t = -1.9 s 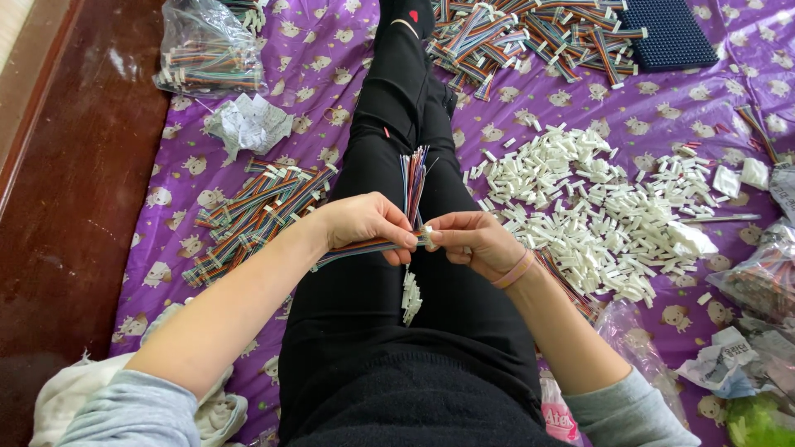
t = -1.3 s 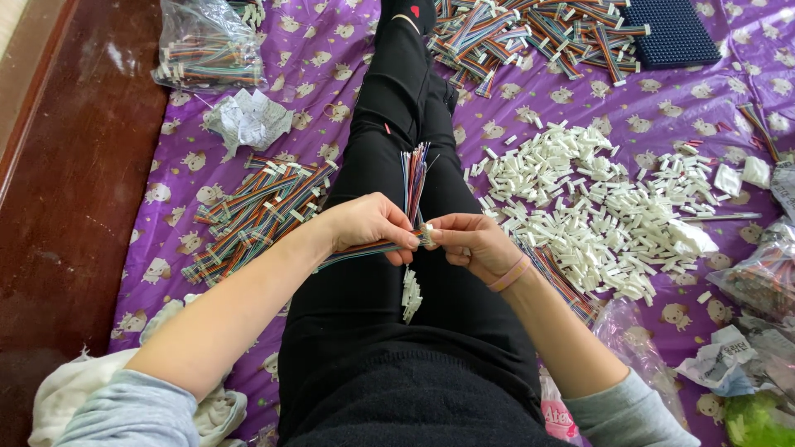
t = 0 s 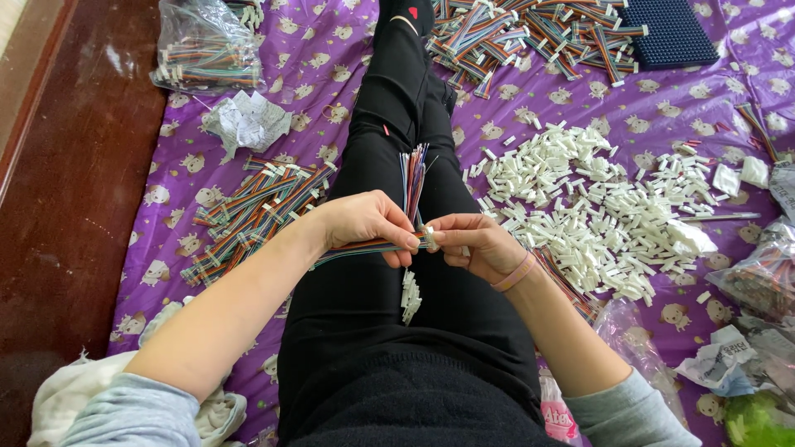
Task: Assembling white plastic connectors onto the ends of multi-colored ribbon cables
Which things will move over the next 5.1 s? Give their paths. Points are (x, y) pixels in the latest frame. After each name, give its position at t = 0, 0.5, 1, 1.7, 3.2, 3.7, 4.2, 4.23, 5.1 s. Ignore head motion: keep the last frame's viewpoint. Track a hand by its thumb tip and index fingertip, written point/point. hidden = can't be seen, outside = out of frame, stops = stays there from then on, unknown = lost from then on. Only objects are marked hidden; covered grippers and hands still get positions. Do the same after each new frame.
multi-colored ribbon cable: (369, 247) (370, 248) (369, 258) (367, 256) (368, 254) (367, 257) (368, 259) (368, 259) (387, 241)

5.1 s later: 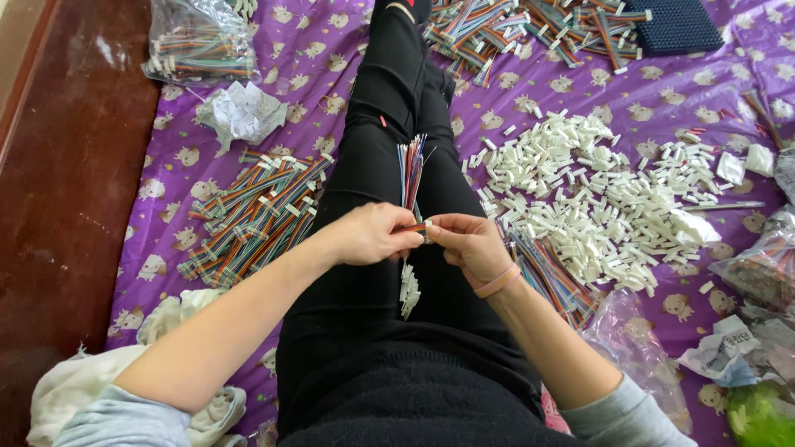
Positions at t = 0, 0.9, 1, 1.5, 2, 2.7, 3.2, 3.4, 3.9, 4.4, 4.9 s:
multi-colored ribbon cable: (385, 233) (369, 232) (368, 233) (293, 171) hidden hidden hidden hidden hidden hidden hidden
multi-colored ribbon cable: hidden hidden hidden hidden (417, 196) (417, 190) (442, 166) (429, 172) (432, 160) (410, 178) (416, 246)
white plastic connector: (427, 231) (430, 233) (426, 231) (325, 146) hidden hidden hidden hidden hidden hidden hidden
left hand: (419, 242)/(413, 250) (417, 248)/(414, 231) (419, 236)/(414, 232) (331, 175)/(322, 154) (434, 192)/(401, 157) (393, 178)/(405, 172) (420, 195)/(430, 195) (430, 191)/(448, 192) (441, 216)/(447, 211) (436, 202)/(436, 199) (449, 209)/(445, 210)
right hand: (425, 227)/(425, 222) (429, 228)/(427, 224) (429, 226)/(426, 223) (440, 220)/(432, 223) (419, 240)/(418, 240) (431, 222)/(431, 227) (445, 208)/(444, 221) (439, 217)/(440, 229) (432, 224)/(426, 229) (426, 239)/(426, 243) (439, 180)/(431, 188)

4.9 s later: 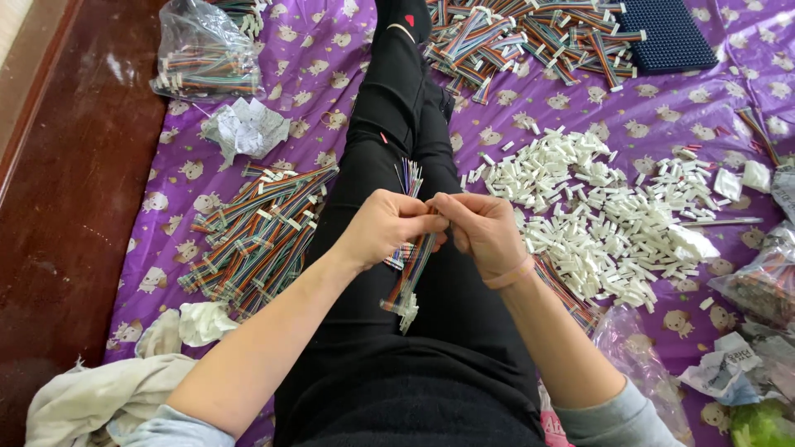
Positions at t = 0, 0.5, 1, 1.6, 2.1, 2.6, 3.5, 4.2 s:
multi-colored ribbon cable: (415, 261) (403, 266) (401, 268) (400, 270) (397, 270) (396, 269) (380, 261) (386, 272)
white plastic connector: hidden hidden hidden hidden hidden hidden (439, 237) (420, 242)
left hand: (448, 225)/(444, 226) (440, 230)/(439, 232) (438, 235)/(441, 237) (436, 238)/(437, 239) (434, 238)/(435, 237) (430, 239)/(431, 237) (424, 238)/(425, 237) (429, 267)/(432, 264)
right hand: (438, 196)/(430, 204) (435, 200)/(422, 202) (437, 214)/(430, 205) (437, 210)/(427, 216) (440, 215)/(429, 218) (435, 215)/(424, 220) (433, 241)/(427, 218) (430, 254)/(419, 236)

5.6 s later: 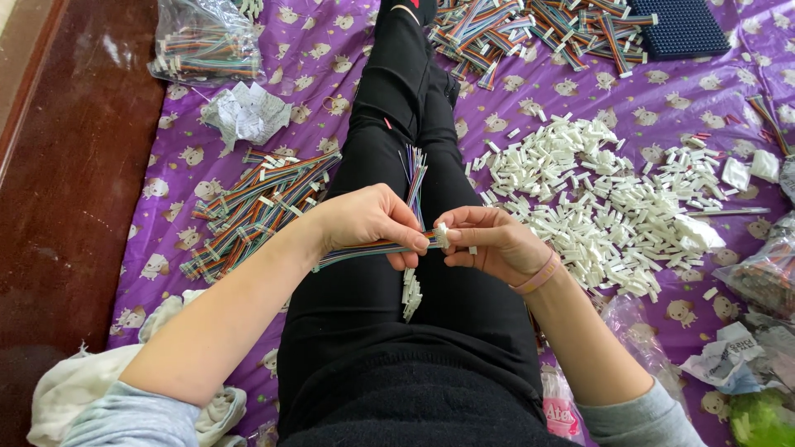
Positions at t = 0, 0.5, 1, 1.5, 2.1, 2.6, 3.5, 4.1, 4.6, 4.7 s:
multi-colored ribbon cable: (376, 248) (376, 248) (375, 248) (371, 251) (366, 256) (380, 257) (380, 234) (297, 177) hidden hidden
multi-colored ribbon cable: hidden hidden hidden hidden hidden hidden hidden hidden (416, 190) (421, 174)
white plastic connector: (442, 236) (443, 236) (438, 238) (436, 240) (432, 242) (433, 242) (439, 235) (336, 159) hidden hidden
left hand: (427, 252)/(428, 250) (426, 250)/(429, 249) (423, 250)/(424, 248) (422, 253)/(423, 251) (419, 259)/(420, 258) (418, 250)/(415, 265) (421, 241)/(418, 247) (334, 187)/(323, 152) (410, 221)/(404, 224) (423, 228)/(420, 222)
right hand: (448, 238)/(440, 227) (449, 238)/(441, 228) (444, 240)/(438, 229) (440, 240)/(436, 229) (431, 245)/(433, 235) (432, 243)/(432, 234) (433, 233)/(433, 225) (410, 263)/(416, 252) (405, 248)/(410, 265) (419, 241)/(412, 248)

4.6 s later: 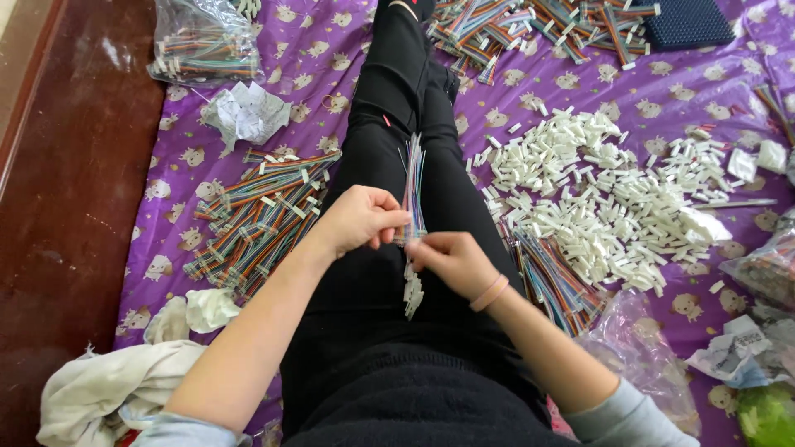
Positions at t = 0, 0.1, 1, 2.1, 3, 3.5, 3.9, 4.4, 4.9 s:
multi-colored ribbon cable: (414, 189) (418, 173) (415, 255) (406, 260) (404, 271) (387, 255) (387, 268) (370, 267) (369, 265)
left hand: (408, 220)/(402, 223) (421, 226)/(418, 221) (452, 233)/(447, 235) (442, 236)/(441, 234) (442, 238)/(441, 240) (429, 221)/(428, 226) (432, 257)/(435, 254) (424, 266)/(426, 265) (424, 262)/(424, 263)
right hand: (404, 247)/(410, 263) (417, 240)/(411, 247) (448, 183)/(437, 189) (459, 195)/(443, 219) (448, 205)/(436, 222) (462, 218)/(436, 203) (430, 243)/(424, 229) (444, 246)/(436, 237) (444, 245)/(435, 235)

